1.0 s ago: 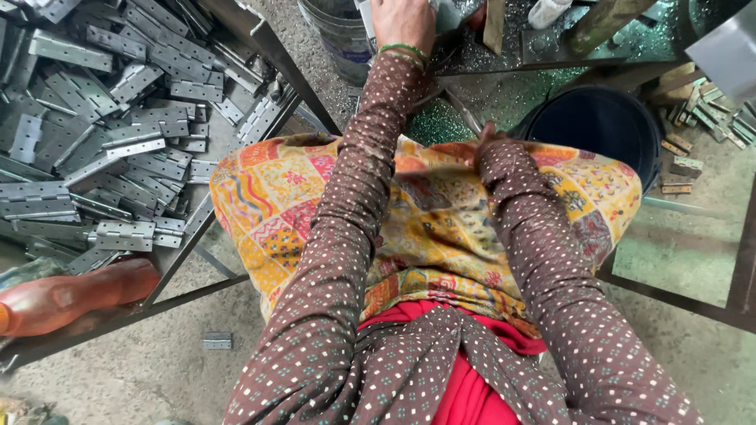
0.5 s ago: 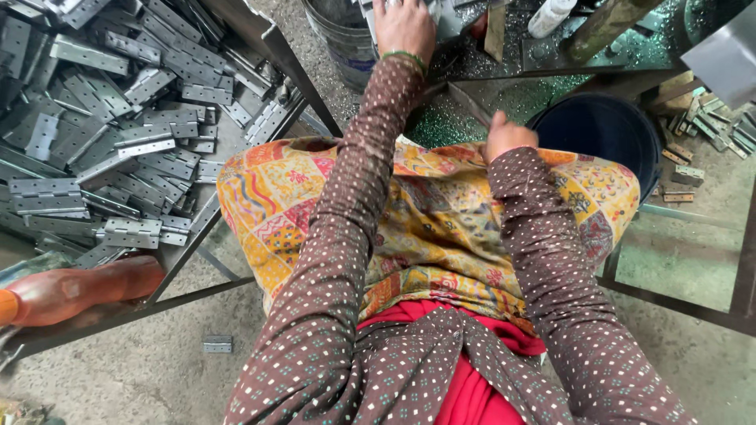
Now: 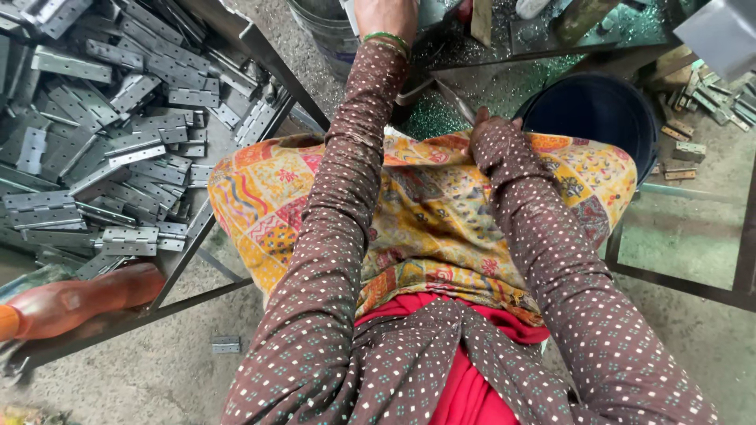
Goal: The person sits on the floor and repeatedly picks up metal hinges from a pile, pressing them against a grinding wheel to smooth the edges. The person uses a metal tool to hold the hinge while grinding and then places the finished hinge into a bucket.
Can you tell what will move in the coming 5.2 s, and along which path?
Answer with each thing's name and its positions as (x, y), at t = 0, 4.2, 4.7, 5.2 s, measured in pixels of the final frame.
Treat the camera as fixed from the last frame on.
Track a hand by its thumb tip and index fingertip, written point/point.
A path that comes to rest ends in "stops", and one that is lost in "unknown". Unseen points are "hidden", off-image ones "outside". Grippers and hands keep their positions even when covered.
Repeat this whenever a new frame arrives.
metal lever handle: (457, 103) (459, 78) (470, 77) (477, 84)
right hand: (467, 150)/(488, 107) (474, 92)/(485, 89) (478, 88)/(491, 80) (476, 91)/(491, 87)

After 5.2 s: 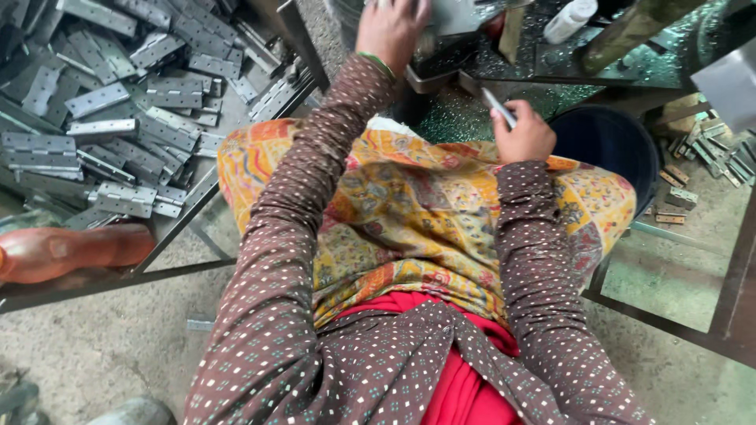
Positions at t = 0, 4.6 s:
left hand: (416, 21)/outside (438, 3)/outside
right hand: (494, 112)/(508, 110) (513, 106)/(518, 108)

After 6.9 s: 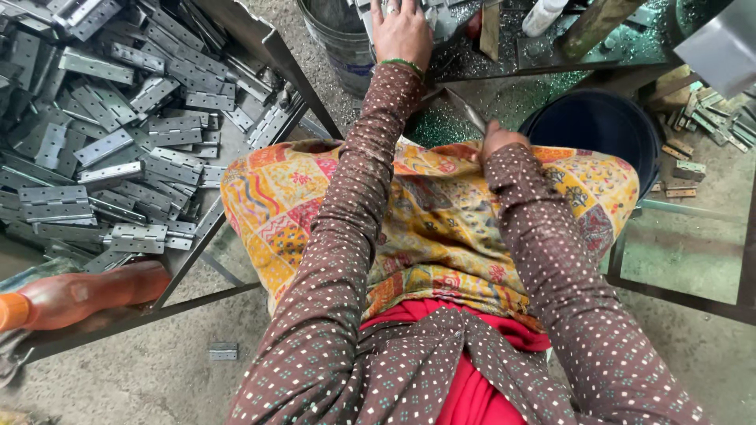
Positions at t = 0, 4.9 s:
metal lever handle: (470, 112) (475, 94)
right hand: (481, 152)/(497, 127) (474, 106)/(493, 99)

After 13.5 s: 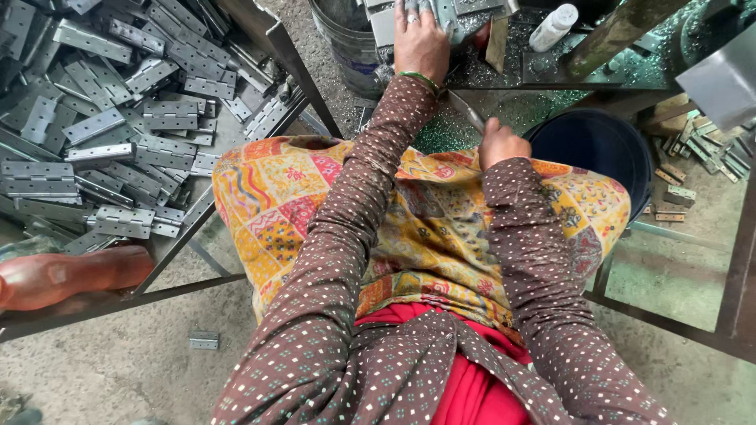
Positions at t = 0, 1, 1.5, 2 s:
left hand: (436, 20)/outside (434, 21)/(430, 13) (432, 21)/(431, 13) (430, 12)/(428, 19)
right hand: (490, 135)/(497, 130) (484, 159)/(498, 137) (471, 156)/(491, 135) (471, 159)/(490, 131)

